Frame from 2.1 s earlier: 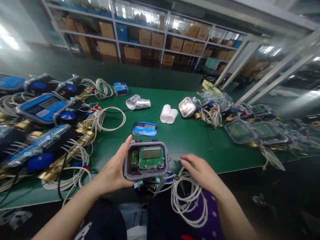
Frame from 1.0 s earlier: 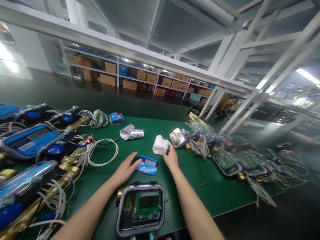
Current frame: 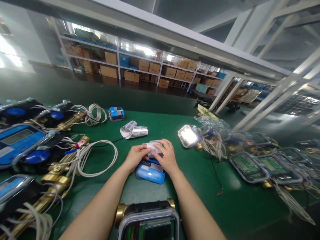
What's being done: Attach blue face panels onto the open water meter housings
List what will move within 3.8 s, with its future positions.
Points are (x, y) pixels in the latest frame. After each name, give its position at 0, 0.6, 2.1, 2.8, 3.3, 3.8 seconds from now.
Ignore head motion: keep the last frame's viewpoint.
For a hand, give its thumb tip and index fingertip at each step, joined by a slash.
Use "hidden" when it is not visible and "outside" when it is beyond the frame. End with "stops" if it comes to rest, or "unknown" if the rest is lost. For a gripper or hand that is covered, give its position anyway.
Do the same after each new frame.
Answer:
small barcode sticker: hidden (148, 150) (144, 137) (107, 191) (116, 195) hidden
blue face panel: (150, 171) (150, 171) (149, 173) (149, 178) hidden hidden
left hand: (151, 146)/(149, 150) (148, 144)/(147, 148) (142, 148)/(142, 143) (95, 224)/(105, 194) outside/(112, 199) unknown
right hand: (153, 151)/(152, 145) (153, 150)/(151, 150) (152, 181)/(150, 168) (158, 174)/(156, 177) outside unknown

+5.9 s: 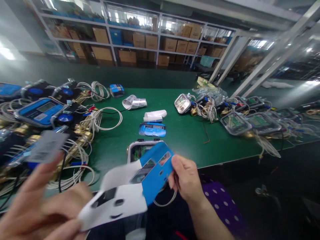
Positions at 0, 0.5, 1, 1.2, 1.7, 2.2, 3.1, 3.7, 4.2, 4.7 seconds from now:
small barcode sticker: hidden hidden (107, 136) (109, 135) (115, 131) (133, 150) (136, 158) stops
blue face panel: (153, 171) (138, 160) (137, 166) (134, 164) (142, 166) (164, 149) (150, 153) stops
right hand: (173, 156)/(163, 168) (147, 185)/(148, 167) (161, 156)/(158, 146) (162, 153)/(159, 149) (160, 160)/(160, 154) (183, 145)/(184, 147) (170, 148)/(171, 151) stops

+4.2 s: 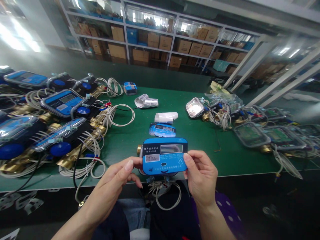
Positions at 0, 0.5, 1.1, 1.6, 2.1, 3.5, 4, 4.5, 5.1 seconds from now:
left hand: (134, 158)/(148, 159) (134, 159)/(149, 160) (139, 160)/(150, 161) (147, 163)/(146, 165) (146, 167)/(147, 153) (132, 152)/(145, 158) (134, 153)/(145, 159) (136, 154)/(148, 160) (146, 162)/(145, 169)
right hand: (184, 153)/(184, 157) (184, 153)/(184, 157) (184, 153)/(184, 157) (184, 154)/(183, 159) (187, 160)/(186, 162) (183, 156)/(182, 160) (183, 156)/(182, 160) (182, 156)/(182, 160) (181, 158)/(180, 161)

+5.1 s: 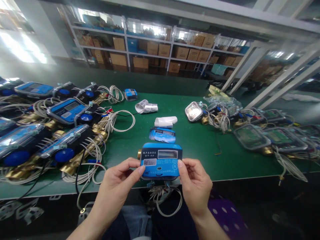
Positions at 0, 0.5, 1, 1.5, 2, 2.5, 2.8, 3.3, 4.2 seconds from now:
water meter with clear lid: (160, 179) (160, 179) (160, 179) (160, 179) (160, 179) (160, 164) stops
small barcode sticker: (150, 162) (150, 159) (151, 166) (152, 171) (150, 170) stops
blue face panel: (162, 160) (165, 161) (166, 165) (165, 166) (162, 167) (160, 166) stops
left hand: (145, 166)/(145, 173) (140, 165)/(143, 164) (145, 170)/(141, 174) (142, 178)/(142, 184) (141, 176)/(139, 181) (144, 172)/(140, 177) (144, 173)/(141, 177) stops
right hand: (179, 161)/(178, 164) (184, 171)/(184, 171) (186, 169)/(185, 170) (183, 172)/(186, 166) (181, 175)/(181, 180) (177, 174)/(177, 178) (177, 175)/(177, 179) (177, 174)/(177, 179) (178, 172)/(177, 177)

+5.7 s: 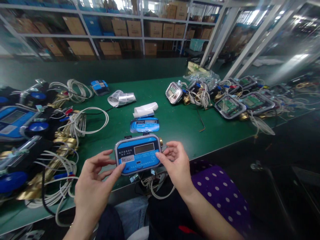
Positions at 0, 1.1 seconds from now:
left hand: (122, 161)/(110, 155) (140, 160)/(132, 128)
right hand: (157, 152)/(163, 146) (153, 154)/(153, 145)

